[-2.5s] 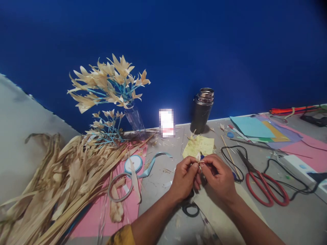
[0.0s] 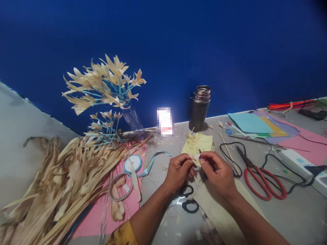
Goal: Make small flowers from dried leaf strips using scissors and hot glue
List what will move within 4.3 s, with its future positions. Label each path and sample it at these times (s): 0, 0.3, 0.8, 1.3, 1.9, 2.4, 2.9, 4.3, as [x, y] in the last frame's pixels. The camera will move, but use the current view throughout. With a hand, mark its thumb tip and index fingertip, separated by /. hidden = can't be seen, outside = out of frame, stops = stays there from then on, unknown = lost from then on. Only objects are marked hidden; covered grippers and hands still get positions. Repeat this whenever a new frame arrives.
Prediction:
small dried-leaf flower: [197, 159] [196, 160] [197, 163] [197, 165] [193, 169] stops
left hand: [195, 160]/[195, 166] [197, 160]/[194, 166] [197, 165]/[196, 170] [198, 170]/[195, 173] [197, 176]/[194, 179] [197, 181]/[192, 183] [195, 176]/[192, 176] [193, 176]/[192, 181]
right hand: [201, 160]/[200, 159] [201, 160]/[199, 157] [202, 160]/[199, 157] [204, 163]/[201, 162] [197, 167]/[195, 170] [197, 172]/[192, 170] [195, 169]/[194, 173] [196, 168]/[191, 168]

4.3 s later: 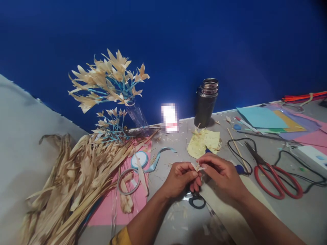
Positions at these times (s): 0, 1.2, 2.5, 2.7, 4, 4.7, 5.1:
small dried-leaf flower: [198, 168] [200, 170] [188, 161] [175, 163] [159, 166] [175, 171] [179, 173]
left hand: [200, 172]/[199, 177] [199, 172]/[202, 176] [188, 164]/[188, 170] [175, 167]/[176, 173] [154, 169]/[164, 173] [168, 175]/[175, 173] [176, 177]/[180, 175]
right hand: [203, 165]/[198, 165] [207, 160]/[206, 169] [202, 155]/[209, 166] [195, 146]/[198, 151] [175, 126]/[179, 129] [183, 167]/[182, 170] [181, 172]/[184, 175]

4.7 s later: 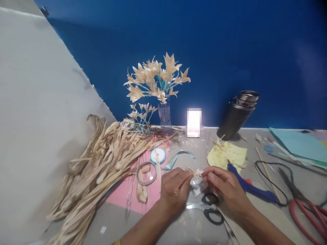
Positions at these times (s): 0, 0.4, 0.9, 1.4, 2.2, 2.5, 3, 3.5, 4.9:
small dried-leaf flower: [197, 174] [203, 177] [204, 179] [200, 175] [199, 175] [186, 164] [171, 154] [177, 156] [201, 186]
left hand: [190, 175]/[198, 176] [198, 179]/[203, 179] [187, 169]/[185, 184] [195, 180]/[198, 179] [190, 175]/[193, 179] [183, 165]/[183, 167] [174, 158]/[172, 159] [177, 161]/[175, 163] [194, 189]/[195, 194]
right hand: [207, 171]/[203, 175] [205, 176]/[206, 181] [206, 176]/[205, 182] [202, 173]/[205, 180] [205, 172]/[205, 178] [212, 169]/[210, 173] [218, 165]/[216, 168] [205, 174]/[205, 175] [202, 175]/[199, 176]

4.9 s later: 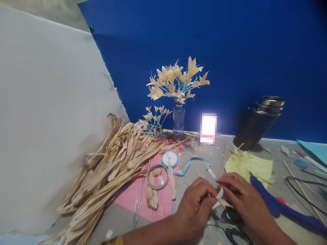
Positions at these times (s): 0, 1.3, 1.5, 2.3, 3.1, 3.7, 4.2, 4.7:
small dried-leaf flower: [221, 197] [215, 188] [216, 190] [215, 189] [216, 188] [220, 198] [226, 211] [222, 207]
yellow paper scrap: [248, 167] [248, 167] [248, 167] [248, 167] [255, 174] [249, 170] stops
left hand: [213, 199]/[216, 205] [209, 190]/[212, 187] [208, 186]/[212, 192] [208, 187]/[211, 194] [207, 185]/[209, 193] [214, 197]/[219, 206] [219, 208]/[226, 212] [219, 206]/[223, 213]
right hand: [221, 185]/[217, 186] [222, 188]/[222, 196] [218, 190]/[219, 199] [229, 149]/[228, 145] [279, 162]/[273, 165] [254, 164]/[247, 164] [201, 159]/[202, 159] [207, 143]/[201, 137]

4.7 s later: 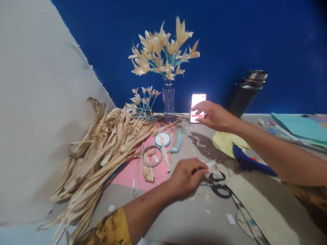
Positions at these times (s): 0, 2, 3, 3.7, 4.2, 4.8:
small dried-leaf flower: [209, 171] [199, 153] [195, 150] [187, 144] [183, 154] [183, 154]
left hand: [207, 171]/[211, 176] [201, 153]/[199, 158] [202, 152]/[196, 157] [187, 142]/[192, 138] [227, 205]/[233, 187] [139, 156]/[136, 170]
right hand: [197, 121]/[191, 116] [276, 174]/[261, 169] [212, 163]/[211, 162] [216, 160]/[211, 160] unknown

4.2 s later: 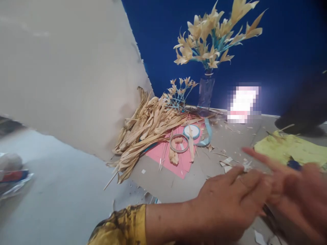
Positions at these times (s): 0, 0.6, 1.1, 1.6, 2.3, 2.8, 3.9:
pale dried leaf strip: [192, 145] [192, 145] [191, 140] [196, 145] [233, 164] [251, 163] [249, 173]
left hand: [255, 213]/[270, 199] [169, 136]/[165, 146] [191, 145]/[188, 147] [193, 143]/[190, 146] [232, 168]/[229, 166] [238, 166]/[237, 169] [238, 162]/[241, 174]

